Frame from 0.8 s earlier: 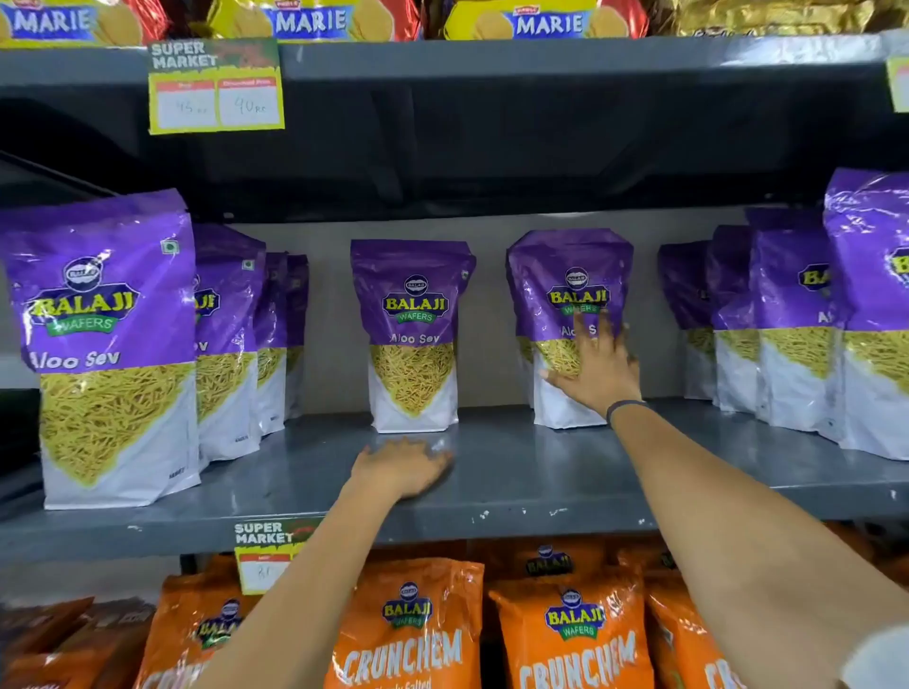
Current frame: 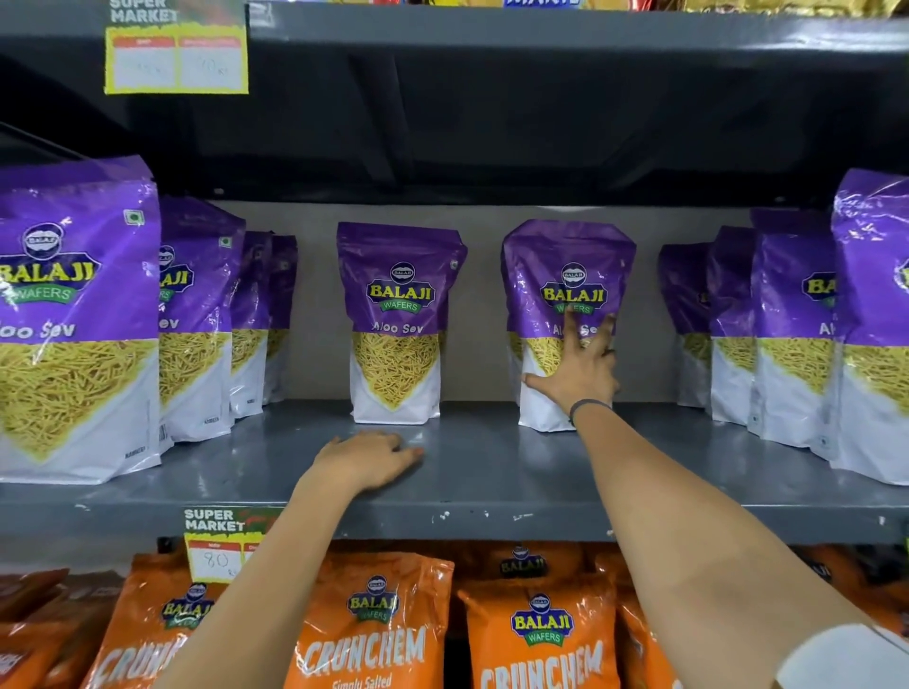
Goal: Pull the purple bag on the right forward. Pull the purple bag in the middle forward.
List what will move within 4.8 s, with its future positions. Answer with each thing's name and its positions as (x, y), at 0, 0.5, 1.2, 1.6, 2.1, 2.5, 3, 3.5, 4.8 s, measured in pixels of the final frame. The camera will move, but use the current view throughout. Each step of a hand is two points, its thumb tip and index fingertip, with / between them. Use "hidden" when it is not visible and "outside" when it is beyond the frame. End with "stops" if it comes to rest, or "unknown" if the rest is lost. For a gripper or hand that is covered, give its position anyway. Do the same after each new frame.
purple Balaji Aloo Sev bag: (568, 324) (582, 323) (609, 323) (606, 321) (619, 318) (628, 317) (631, 319) stops
left hand: (420, 445)/(403, 441) (417, 443)/(400, 443) (412, 445)/(395, 459) (412, 444)/(396, 454) (410, 442)/(396, 448) (410, 443)/(398, 449) (405, 434)/(388, 426) (289, 426)/(282, 425) (293, 441)/(297, 439)
right hand: (522, 379)/(570, 311) (532, 385)/(585, 310) (549, 394)/(617, 308) (549, 414)/(645, 331) (565, 418)/(660, 338) (570, 421)/(670, 341) (553, 395)/(621, 336) (380, 342)/(419, 293) (353, 380)/(406, 309)

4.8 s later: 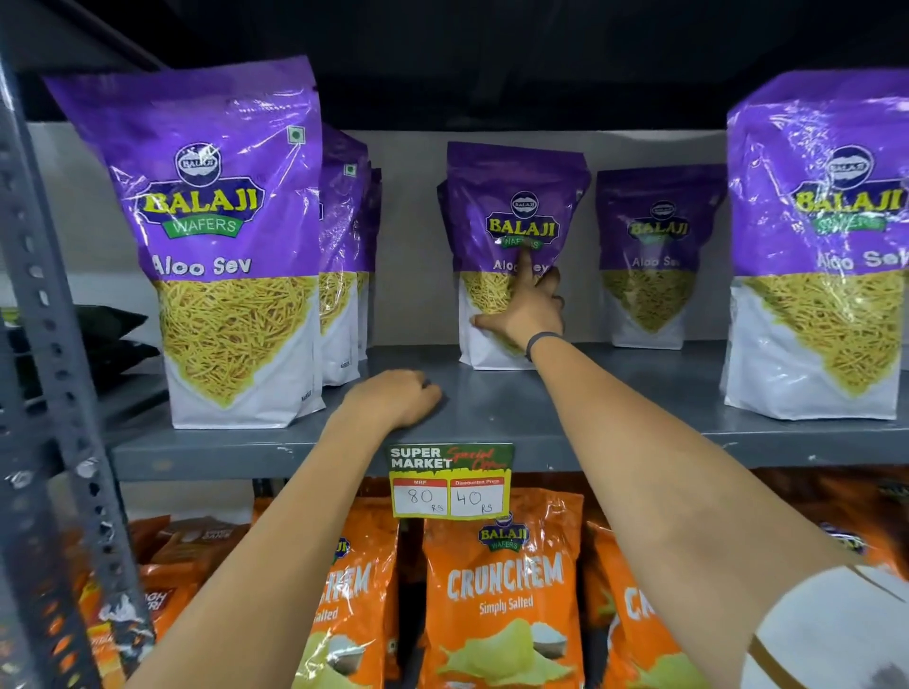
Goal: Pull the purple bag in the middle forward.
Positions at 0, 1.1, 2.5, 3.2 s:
purple Balaji Aloo Sev bag: (513, 256) (545, 252) (564, 248) (553, 250)
right hand: (475, 321)/(527, 245) (488, 339)/(558, 240) (542, 371)/(598, 301) (532, 386)/(545, 329)

